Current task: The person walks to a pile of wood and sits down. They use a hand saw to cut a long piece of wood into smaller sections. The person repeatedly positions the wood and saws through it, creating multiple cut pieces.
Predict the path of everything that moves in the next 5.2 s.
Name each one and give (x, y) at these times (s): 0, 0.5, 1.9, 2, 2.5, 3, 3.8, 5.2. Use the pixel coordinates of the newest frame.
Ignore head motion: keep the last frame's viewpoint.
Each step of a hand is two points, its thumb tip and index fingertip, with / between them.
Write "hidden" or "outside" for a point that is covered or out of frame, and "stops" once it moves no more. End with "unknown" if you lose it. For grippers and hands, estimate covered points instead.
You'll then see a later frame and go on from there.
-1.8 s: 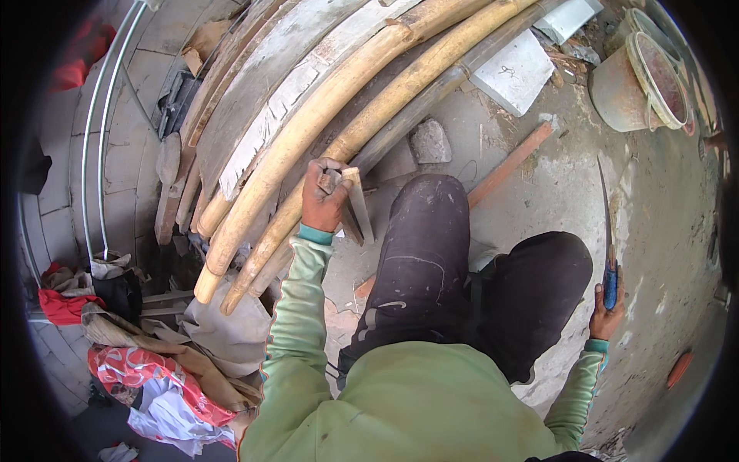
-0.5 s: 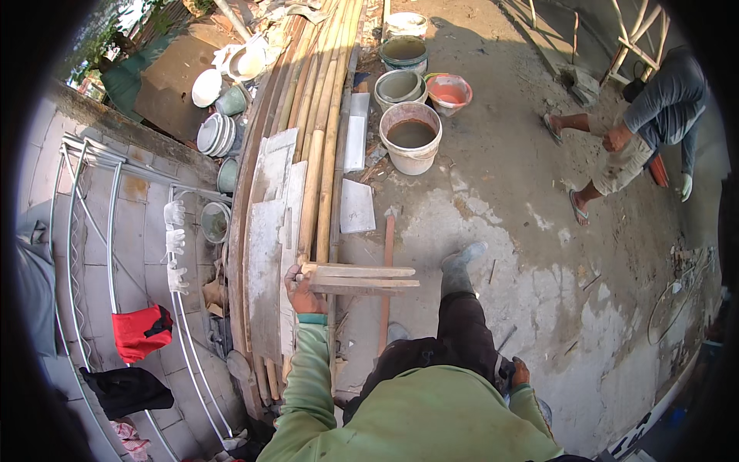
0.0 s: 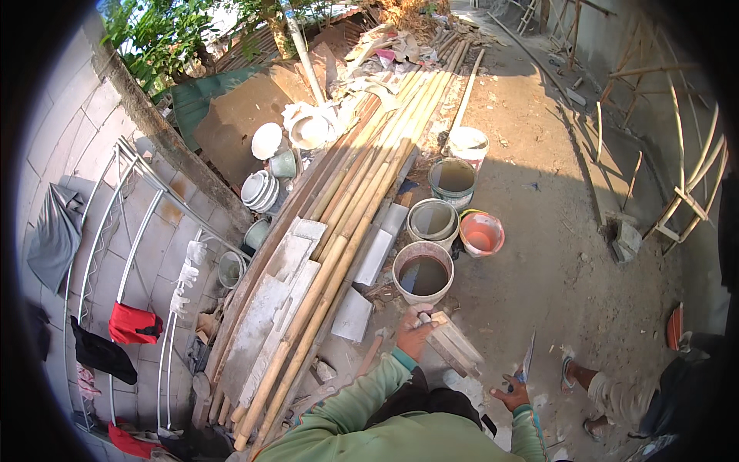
hand saw with blue handle: (525, 365) (551, 244) (511, 116) (500, 108) (441, 103) (429, 163) hidden (373, 149)
bundle of short wood pieces: (454, 343) (537, 223) (477, 191) (471, 175) (450, 120) (438, 164) hidden (395, 149)
left hand: (433, 325)/(427, 309) (531, 204)/(524, 195) (500, 190)/(485, 202) (493, 174)/(478, 184) (464, 115)/(443, 117) (446, 151)/(443, 168) (462, 154)/(468, 169) (379, 151)/(386, 157)
right hand: (490, 394)/(504, 379) (539, 275)/(550, 246) (522, 115)/(517, 114) (506, 108)/(500, 108) (434, 97)/(437, 103) (366, 155)/(366, 159) (304, 172)/(296, 170) (354, 130)/(356, 138)

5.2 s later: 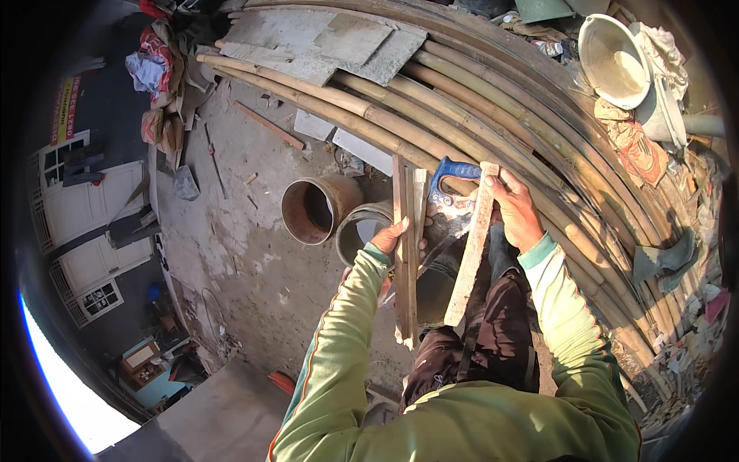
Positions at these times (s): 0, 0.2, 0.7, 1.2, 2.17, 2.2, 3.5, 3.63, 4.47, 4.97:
hand saw with blue handle: (453, 202) (454, 190) (357, 234) (291, 269) (302, 274) (299, 273) (369, 307) (365, 311) (360, 323) (368, 329)
bundle of short wood pieces: (408, 252) (402, 262) (358, 298) (344, 323) (328, 320) (325, 319) (337, 304) (331, 308) (340, 311) (347, 317)
short pale wooden stick: (472, 245) (415, 251) (363, 295) (342, 323) (337, 328) (338, 327) hidden hidden hidden hidden
left hand: (406, 220)/(427, 223) (396, 226)/(417, 223) (339, 276)/(352, 255) (302, 312)/(315, 287) (310, 319)/(322, 300) (307, 318)/(319, 301) (364, 322)/(355, 317) (360, 325)/(352, 319) (342, 333)/(333, 324) (350, 341)/(348, 330)
right hand: (488, 176)/(483, 172) (408, 197)/(417, 184) (375, 311)/(376, 287) (372, 347)/(368, 324) (375, 373)/(361, 340) (378, 371)/(366, 339) (494, 330)/(501, 328) (491, 334)/(496, 333) (467, 388)/(469, 385) (464, 384)/(467, 380)

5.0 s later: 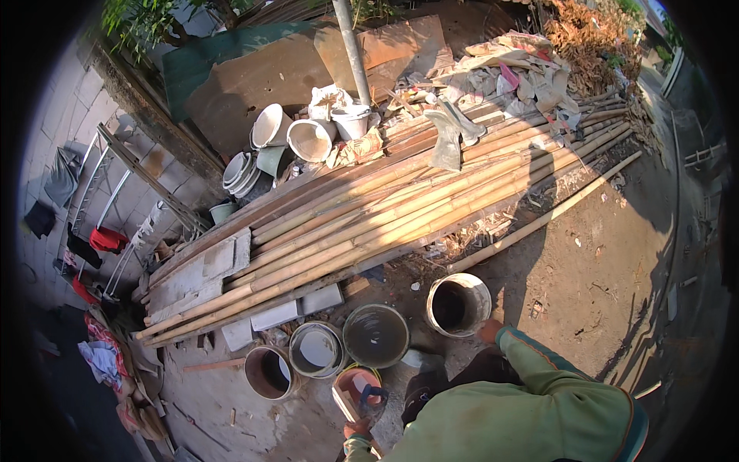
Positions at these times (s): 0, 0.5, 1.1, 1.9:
hand saw with blue handle: (372, 400) (421, 404) (476, 357) (496, 287)
bundle of short wood pieces: (346, 404) (395, 400) (454, 350) (481, 294)
left hand: (370, 421)/(362, 417) (417, 419)/(397, 420) (479, 367)/(450, 371) (511, 294)/(496, 303)
right hand: (479, 338)/(479, 335) (560, 367)/(560, 366) (586, 333)/(584, 331) (586, 238)/(585, 239)

